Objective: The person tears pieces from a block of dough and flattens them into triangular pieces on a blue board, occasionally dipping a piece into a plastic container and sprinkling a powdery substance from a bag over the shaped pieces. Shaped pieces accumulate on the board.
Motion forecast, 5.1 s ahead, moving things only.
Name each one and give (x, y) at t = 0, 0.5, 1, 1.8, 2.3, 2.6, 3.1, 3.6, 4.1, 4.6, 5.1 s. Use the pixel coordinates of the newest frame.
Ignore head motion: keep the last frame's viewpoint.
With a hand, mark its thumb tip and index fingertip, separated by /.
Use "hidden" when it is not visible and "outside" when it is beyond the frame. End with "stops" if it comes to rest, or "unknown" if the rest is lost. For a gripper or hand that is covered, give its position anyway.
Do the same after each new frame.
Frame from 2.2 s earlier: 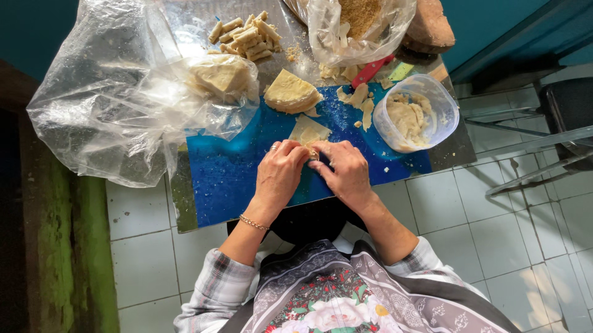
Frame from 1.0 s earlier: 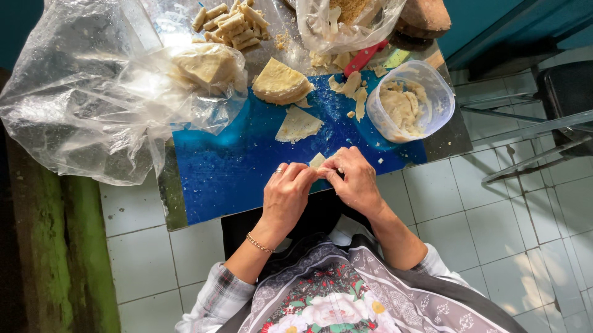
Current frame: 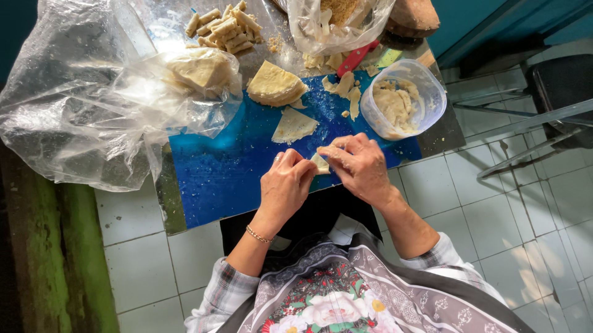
thin triangular dough wrapper: (293, 127) (293, 127) (293, 127) (292, 120) (312, 137) (313, 149) (296, 154) (293, 154) stops
left hand: (314, 171)/(312, 172) (312, 170)/(313, 169) (310, 165)/(313, 162) (299, 133)/(283, 125) (310, 137)/(300, 125) (305, 157)/(304, 131) (283, 172)/(286, 161) (274, 176)/(279, 161) stops
right hand: (328, 166)/(320, 155) (321, 167)/(323, 162) (322, 168)/(320, 155) (210, 12)/(208, 14) (325, 102)/(322, 84) (389, 138)/(396, 116) (379, 133)/(392, 112) (336, 144)/(322, 128) (330, 104)/(321, 90) (334, 14)/(348, 18) outside

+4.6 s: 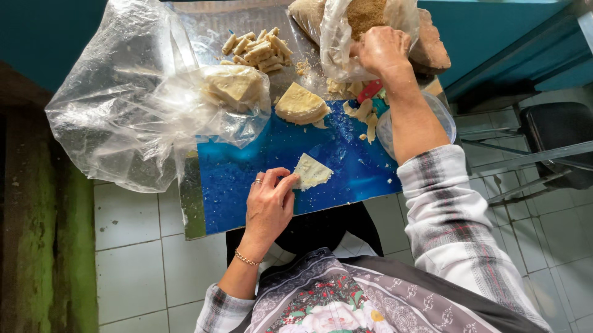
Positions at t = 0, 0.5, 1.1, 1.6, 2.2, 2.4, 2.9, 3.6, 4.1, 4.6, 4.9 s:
small pale spoon: hidden hidden (360, 72) (354, 41) (327, 151) (318, 168) (336, 132) hidden hidden hidden hidden
left hand: (289, 191)/(296, 178) (289, 190)/(294, 178) (285, 186)/(294, 178) (283, 186)/(292, 178) (291, 182)/(301, 170) (297, 187)/(310, 170) (291, 189)/(299, 171) (293, 185)/(286, 181) (292, 183)/(287, 179) (302, 181)/(299, 174) (299, 187)/(304, 181)
right hand: (354, 48)/(366, 53) (367, 29)/(366, 36) (384, 61)/(380, 61) (369, 30)/(366, 32) (346, 140)/(341, 138) (334, 164)/(325, 157) (361, 128)/(353, 121) (331, 153)/(335, 150) (321, 173)/(326, 166) (311, 187)/(313, 174) (311, 188)/(309, 177)

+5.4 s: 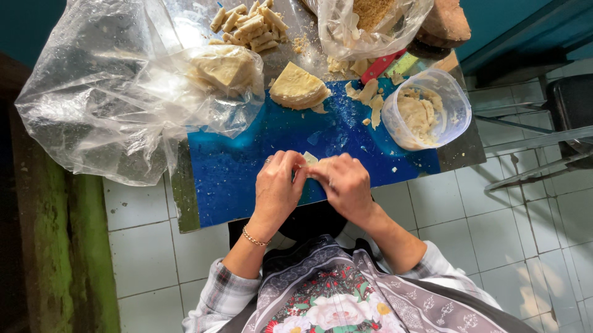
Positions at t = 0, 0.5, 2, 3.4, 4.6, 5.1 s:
small bunch of triangular dough wrappers: hidden hidden hidden hidden (285, 80) (321, 67)
left hand: (304, 169)/(300, 167) (305, 170)/(301, 171) (304, 168)/(305, 159) (283, 148)/(285, 145) (285, 125)/(289, 95) (297, 117)/(300, 101)
right hand: (313, 176)/(314, 169) (312, 174)/(314, 167) (315, 164)/(312, 157) (316, 101)/(325, 119) (291, 86)/(294, 79) (328, 73)/(326, 68)

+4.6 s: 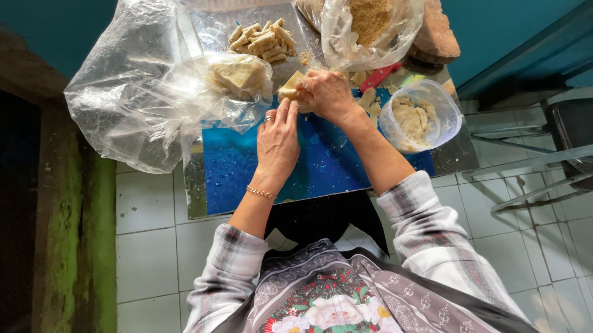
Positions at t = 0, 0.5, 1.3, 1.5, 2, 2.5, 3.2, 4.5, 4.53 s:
small bunch of triangular dough wrappers: (291, 91) (323, 79) (279, 161) (295, 161) (301, 169) (308, 166) (270, 162) (302, 183) (300, 184)
thin triangular dough wrapper: hidden hidden hidden hidden hidden hidden (328, 139) (310, 146) (310, 146)
left hand: (289, 129)/(293, 102) (300, 121)/(303, 108) (282, 157)/(279, 158) (298, 160)/(293, 161) (302, 170)/(297, 166) (306, 169)/(303, 164) (264, 167)/(260, 164) (298, 181)/(295, 172) (294, 180)/(291, 172)
right hand: (296, 95)/(299, 90) (329, 83)/(328, 80) (310, 151)/(312, 145) (311, 152)/(312, 146) (318, 170)/(313, 167) (319, 169)/(316, 164) (340, 143)/(342, 140) (324, 166)/(322, 162) (329, 163)/(327, 158)

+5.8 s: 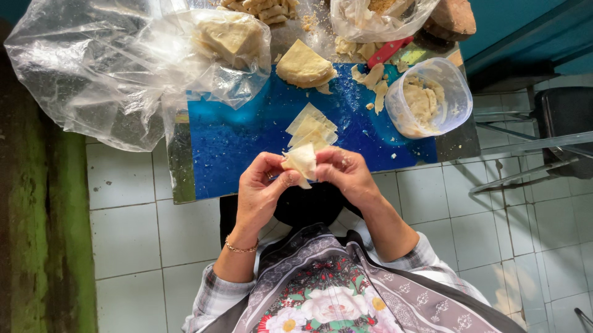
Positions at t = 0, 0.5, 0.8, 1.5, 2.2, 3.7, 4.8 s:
small bunch of triangular dough wrappers: (299, 165) (258, 162) (270, 156) (301, 174) (312, 175) (318, 179) (318, 176)
thin triangular dough wrapper: (304, 157) (348, 144) (309, 167) (316, 158) stops
left hand: (295, 174)/(289, 166) (252, 164)/(246, 159) (263, 160)/(257, 153) (283, 177)/(279, 162) (299, 184)/(305, 169) (401, 65)/(390, 63) (304, 178)/(301, 175)
right hand: (316, 171)/(313, 159) (345, 154)/(347, 146) (306, 186)/(311, 165) (326, 163)/(324, 155) (315, 167)/(318, 158) (408, 118)/(427, 101) (321, 138)/(305, 113)

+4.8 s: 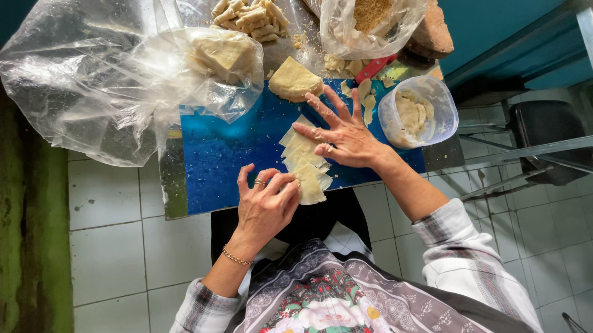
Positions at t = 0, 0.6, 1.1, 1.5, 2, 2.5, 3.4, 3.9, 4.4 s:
small pale spoon: hidden hidden hidden hidden hidden (357, 15) (312, 184) (317, 178) (363, 16)
left hand: (297, 191)/(294, 187) (295, 189)/(294, 186) (295, 190)/(296, 185) (293, 193)/(296, 184) (294, 199)/(296, 184) (293, 204)/(293, 189) (298, 202)/(294, 198) stops
right hand: (312, 151)/(296, 127) (307, 145)/(310, 111) (350, 105)/(353, 89) (348, 11)/(352, 10) (350, 31)/(358, 23) (370, 8)/(365, 12) (331, 188)/(322, 175) (340, 181)/(332, 168) (376, 17)/(381, 2)

